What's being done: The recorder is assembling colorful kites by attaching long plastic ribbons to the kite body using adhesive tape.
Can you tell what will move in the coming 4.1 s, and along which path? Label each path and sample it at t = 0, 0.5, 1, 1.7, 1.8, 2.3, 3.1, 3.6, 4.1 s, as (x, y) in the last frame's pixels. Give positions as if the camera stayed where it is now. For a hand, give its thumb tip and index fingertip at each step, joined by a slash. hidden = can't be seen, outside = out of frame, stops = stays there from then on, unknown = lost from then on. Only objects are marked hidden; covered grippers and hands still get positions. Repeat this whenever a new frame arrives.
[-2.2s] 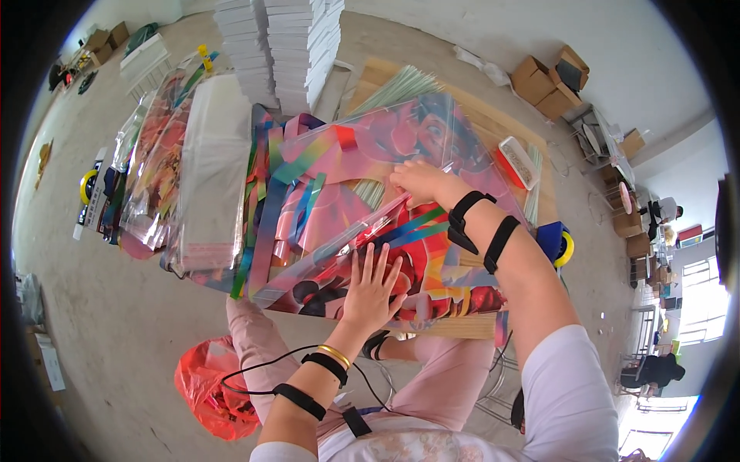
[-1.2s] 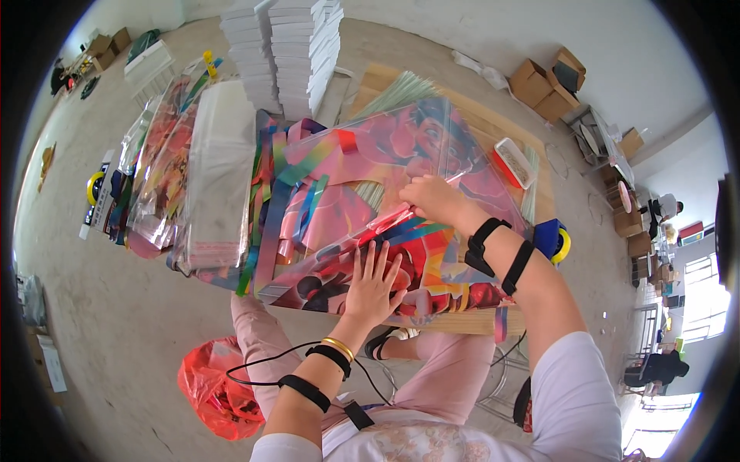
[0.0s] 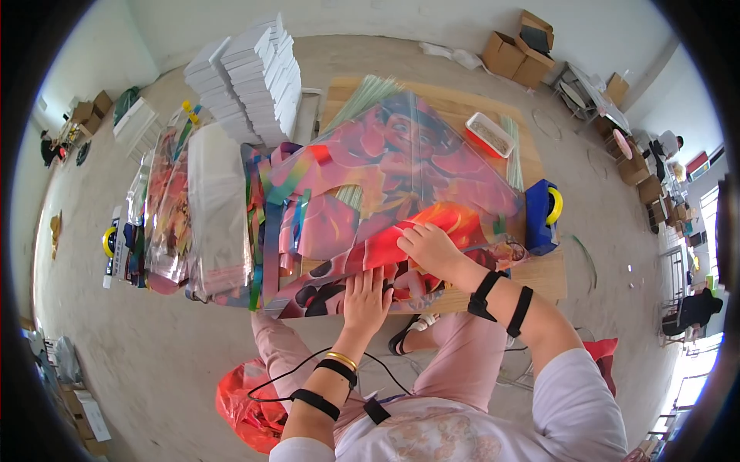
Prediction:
left hand: (391, 290)/(378, 267) (381, 316)/(373, 293) (373, 327)/(370, 295) (373, 328)/(369, 295) (374, 321)/(371, 287) (373, 320)/(367, 286) (378, 316)/(369, 283) (398, 304)/(390, 270) (406, 303)/(399, 269)
right hand: (409, 249)/(406, 243) (414, 278)/(410, 269) (410, 284)/(408, 276) (406, 305)/(409, 284) (408, 307)/(410, 283) (435, 316)/(442, 284) (462, 285)/(471, 266) (453, 295)/(458, 271) (396, 297)/(392, 273)

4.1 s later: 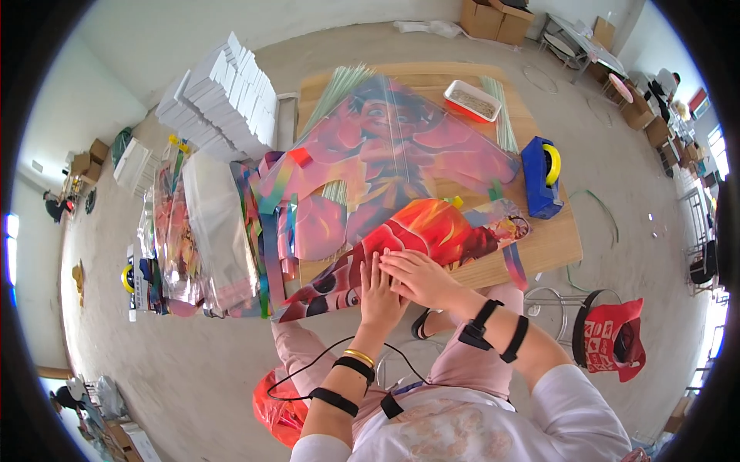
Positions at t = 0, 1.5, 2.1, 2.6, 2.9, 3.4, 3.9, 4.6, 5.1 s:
red cartoon-printed kite with ribbon tails: (402, 245) (402, 261) (403, 259) (401, 258) (393, 258) (395, 258) (402, 256) (415, 255) (419, 253)
left hand: (411, 289)/(398, 256) (401, 275)/(391, 252) (376, 262)/(365, 243) (371, 260)/(362, 241) (357, 253)/(353, 241) (351, 248)/(348, 246) (364, 252)/(357, 238) (407, 274)/(393, 239) unknown
right hand: (396, 285)/(389, 261) (410, 247)/(405, 241) (415, 258)/(407, 241) (410, 268)/(413, 239) unknown

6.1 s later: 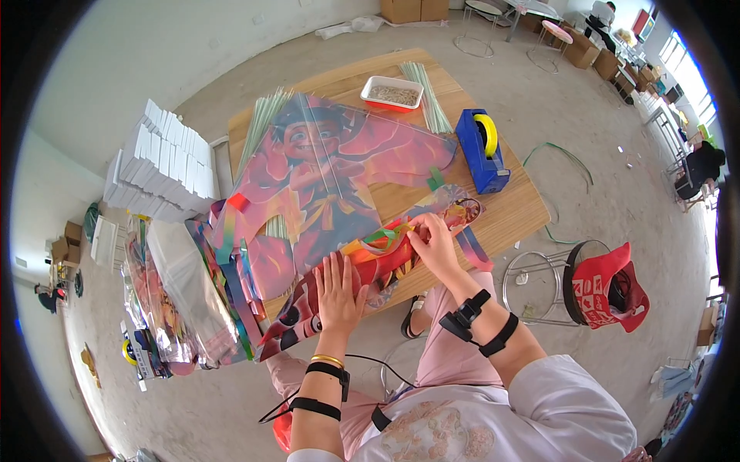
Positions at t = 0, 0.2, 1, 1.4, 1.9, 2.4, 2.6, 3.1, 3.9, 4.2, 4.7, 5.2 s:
red cartoon-printed kite with ribbon tails: (372, 262) (374, 262) (373, 262) (373, 262) (373, 262) (370, 251) (368, 254) (364, 249) (344, 235) (340, 237) stops
right hand: (411, 234)/(415, 228) (417, 223)/(420, 217) (403, 227)/(406, 226) (396, 234)/(397, 224) (390, 241)/(383, 232) (413, 203)/(415, 193) (422, 227)/(421, 218) (431, 234)/(427, 228) (430, 237)/(426, 231) (428, 236)/(425, 231) (423, 234)/(420, 229) (383, 199)/(377, 189)

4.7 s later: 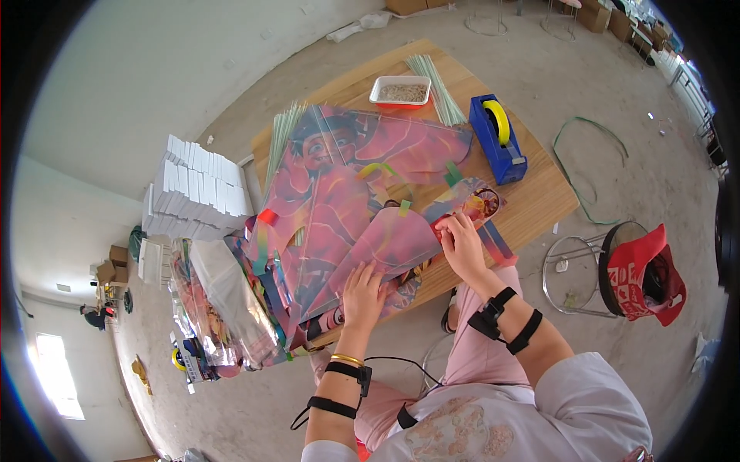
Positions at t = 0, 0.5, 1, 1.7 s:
left hand: (382, 284)/(379, 271) (395, 291)/(378, 265) (403, 295)/(384, 267) (404, 301)/(390, 278)
right hand: (446, 232)/(442, 228) (405, 200)/(399, 191) (387, 184)/(378, 188) (320, 291)/(311, 273)

